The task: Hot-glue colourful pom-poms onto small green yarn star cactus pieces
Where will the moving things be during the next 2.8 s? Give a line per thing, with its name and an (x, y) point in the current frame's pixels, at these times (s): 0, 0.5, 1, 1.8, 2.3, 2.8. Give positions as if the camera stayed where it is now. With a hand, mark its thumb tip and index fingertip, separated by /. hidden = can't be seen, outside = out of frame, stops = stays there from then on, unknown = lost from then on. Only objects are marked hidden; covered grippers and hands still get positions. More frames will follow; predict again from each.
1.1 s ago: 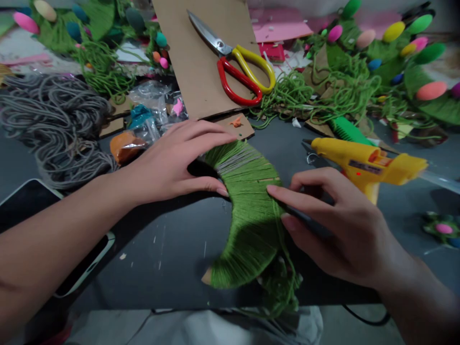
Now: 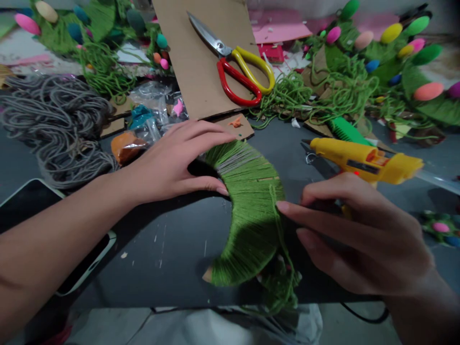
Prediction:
scissors with red and yellow handles: (230, 58) (230, 58) (230, 58) (230, 58) (226, 55) outside
left hand: (229, 195)/(242, 140) (228, 195)/(242, 140) (227, 195)/(241, 140) (226, 188)/(237, 136) (215, 164)/(225, 127) (215, 162)/(226, 130)
right hand: (299, 230)/(282, 212) (299, 240)/(281, 229) (301, 228)/(305, 234) (312, 203)/(291, 188) (225, 66)/(234, 61) outside

